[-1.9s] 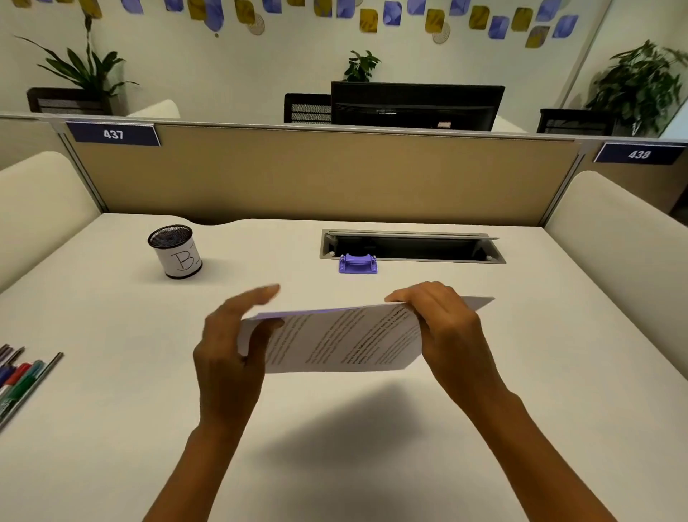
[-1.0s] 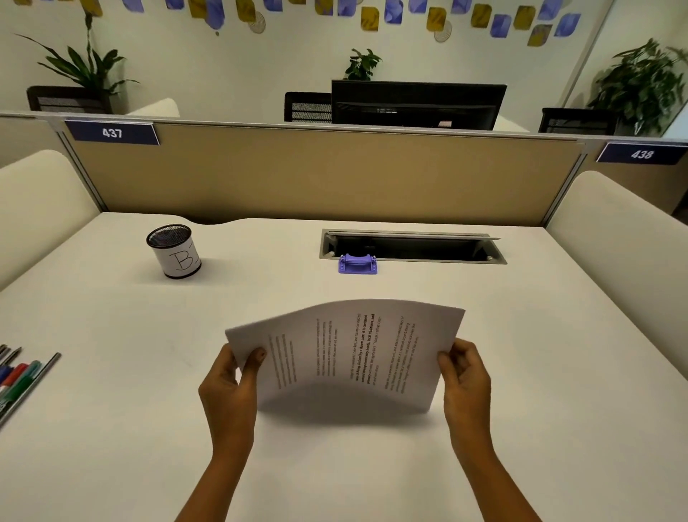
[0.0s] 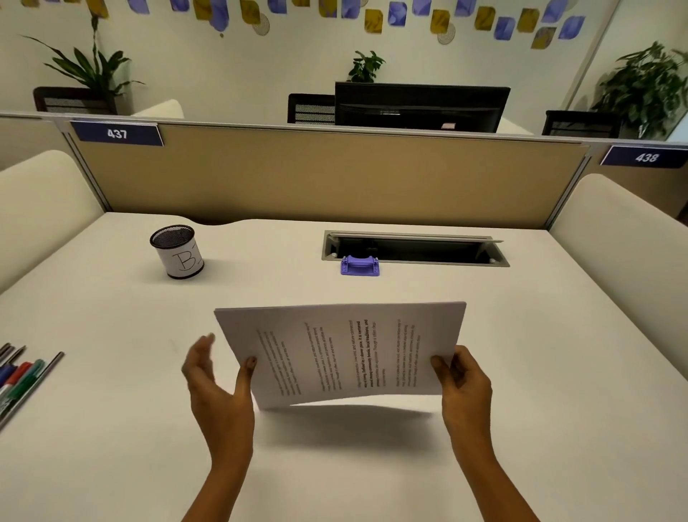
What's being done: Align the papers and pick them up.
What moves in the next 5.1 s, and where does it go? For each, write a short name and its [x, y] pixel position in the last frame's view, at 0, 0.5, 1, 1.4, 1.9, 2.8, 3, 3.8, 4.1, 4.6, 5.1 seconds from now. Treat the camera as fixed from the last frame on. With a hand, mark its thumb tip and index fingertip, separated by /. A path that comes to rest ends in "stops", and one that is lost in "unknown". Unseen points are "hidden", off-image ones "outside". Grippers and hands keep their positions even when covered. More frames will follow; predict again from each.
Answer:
stack of printed white papers: [346, 352] [350, 323] [352, 323] [349, 335] [350, 336] [341, 339] [346, 335] [351, 354] [350, 357] [349, 351] [333, 311]
left hand: [253, 357]/[209, 334] [289, 310]/[290, 303] [281, 320]/[289, 325] [288, 353]/[296, 351] [290, 364]/[295, 358] [251, 313]/[220, 284] [250, 317]/[249, 308] [265, 359]/[264, 355] [263, 365]/[260, 360] [257, 370]/[263, 365] [273, 362]/[270, 353]
right hand: [438, 356]/[433, 354] [409, 293]/[406, 279] [417, 326]/[430, 307] [412, 353]/[408, 353] [405, 366]/[404, 365] [407, 328]/[408, 317] [412, 313]/[423, 290] [435, 366]/[435, 360] [433, 367]/[433, 360] [428, 366]/[432, 358] [395, 350]/[407, 341]

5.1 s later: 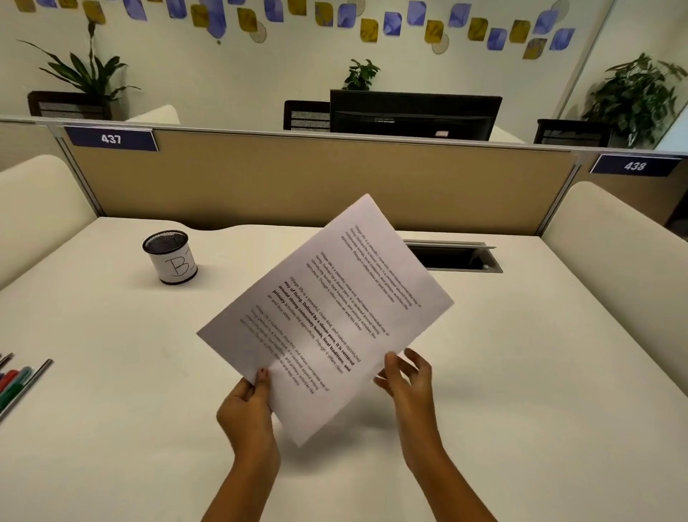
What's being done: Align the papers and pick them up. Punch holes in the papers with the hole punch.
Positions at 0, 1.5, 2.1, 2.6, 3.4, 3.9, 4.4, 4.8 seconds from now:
stack of printed white papers: [326, 317] [424, 362] [424, 363] [424, 363] [391, 386] [381, 390] [374, 390] [373, 390]
purple hole punch: [354, 272] [354, 272] [361, 266] [326, 339] [314, 383] stops
left hand: [265, 369]/[262, 361] [352, 272]/[354, 283] [353, 261]/[358, 263] [315, 322]/[319, 333] [303, 365]/[305, 375] [302, 365]/[304, 375] [304, 367]/[300, 376] [307, 368]/[297, 373]
right hand: [388, 356]/[399, 348] [470, 358]/[472, 367] [468, 359]/[469, 363] [467, 361]/[465, 360] [438, 387]/[433, 379] [430, 391]/[425, 384] [424, 391]/[418, 385] [424, 391]/[417, 384]

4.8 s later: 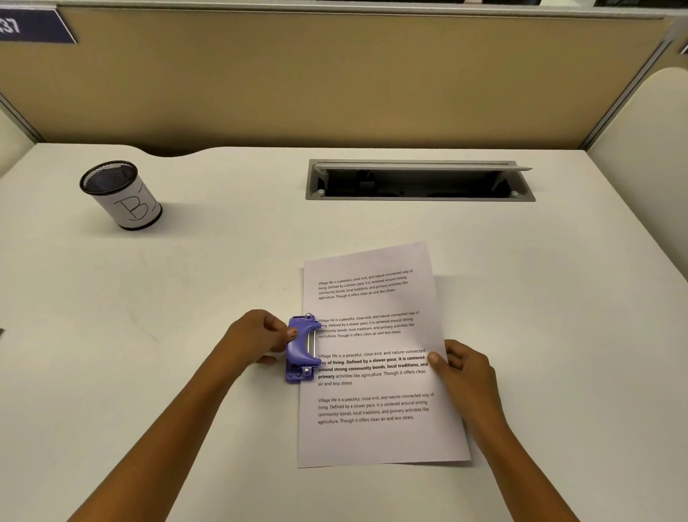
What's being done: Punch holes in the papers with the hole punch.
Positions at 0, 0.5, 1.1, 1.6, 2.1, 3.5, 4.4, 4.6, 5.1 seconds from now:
stack of printed white papers: [374, 354] [373, 353] [373, 354] [375, 355] [374, 354] [341, 362] [347, 381] [331, 391] [342, 440]
left hand: [295, 331]/[284, 338] [300, 336]/[291, 340] [293, 339]/[265, 337] [294, 341]/[268, 343] [295, 338]/[267, 337] [248, 365]/[252, 357] [261, 421]/[258, 396] [198, 402]/[160, 363] [211, 421]/[200, 404]
right hand: [433, 355]/[426, 349] [432, 354]/[425, 346] [431, 355]/[424, 347] [431, 354]/[425, 347] [429, 353]/[425, 344] [437, 363]/[424, 365] [426, 401]/[422, 389] [441, 386]/[434, 390] [442, 405]/[430, 370]

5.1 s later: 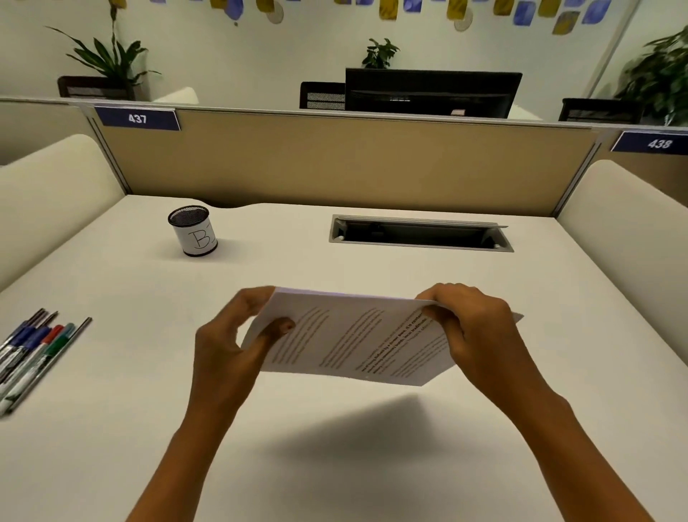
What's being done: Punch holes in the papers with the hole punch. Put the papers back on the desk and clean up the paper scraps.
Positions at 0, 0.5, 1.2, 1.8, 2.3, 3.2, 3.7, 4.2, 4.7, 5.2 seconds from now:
stack of printed white papers: [360, 336] [350, 327] [350, 360] [347, 366] [349, 363] [486, 270] [513, 292] [504, 295] [501, 297] [499, 299]
left hand: [286, 318]/[286, 299] [256, 319]/[258, 316] [256, 358]/[255, 348] [258, 376]/[257, 361] [262, 388]/[262, 376] [388, 358]/[381, 329] [393, 356]/[383, 326] stops
right hand: [419, 316]/[414, 309] [450, 323]/[461, 303] [440, 360]/[446, 345] [431, 373]/[435, 358] [441, 378]/[434, 372] [507, 339]/[506, 335] [524, 341]/[532, 342] [525, 336]/[527, 334] [507, 344]/[516, 341] [510, 347]/[532, 350]

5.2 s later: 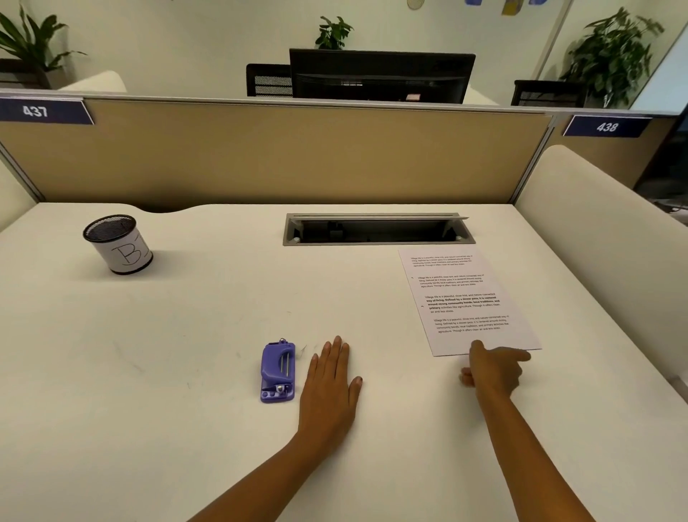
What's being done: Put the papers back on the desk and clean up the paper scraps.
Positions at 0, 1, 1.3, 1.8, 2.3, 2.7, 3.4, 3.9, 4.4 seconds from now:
purple hole punch: [277, 371] [279, 370] [263, 366] [223, 389] stops
left hand: [357, 372]/[343, 339] [274, 360]/[263, 353] [252, 357]/[246, 352] [213, 377]/[204, 373] [175, 397]/[163, 376] stops
right hand: [476, 350]/[498, 351] [354, 388]/[377, 351] [356, 387]/[377, 350] [356, 388]/[377, 352] [336, 365]/[339, 353] [291, 338]/[295, 339] [283, 334]/[287, 336] [289, 344]/[286, 346] [306, 338]/[292, 338]

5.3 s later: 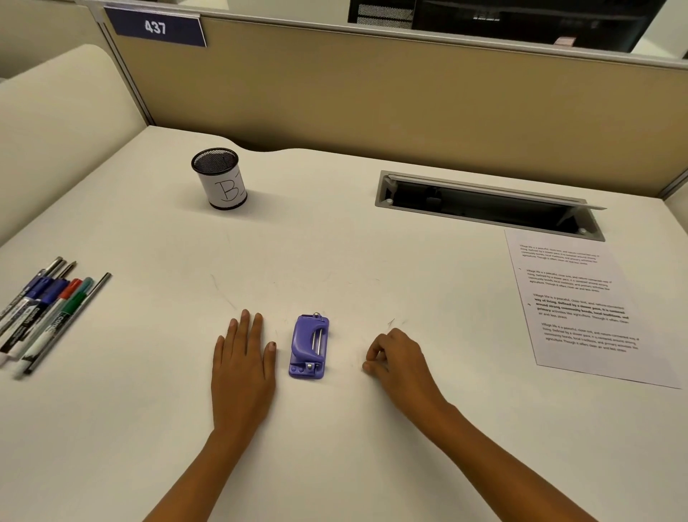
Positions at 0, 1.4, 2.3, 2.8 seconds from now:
left hand: [268, 345]/[255, 318] [264, 344]/[257, 317] [184, 279]/[177, 252] [183, 278]/[175, 251]
right hand: [366, 360]/[371, 359] [378, 266]/[378, 272] [217, 128]/[209, 130] [220, 124]/[218, 126]

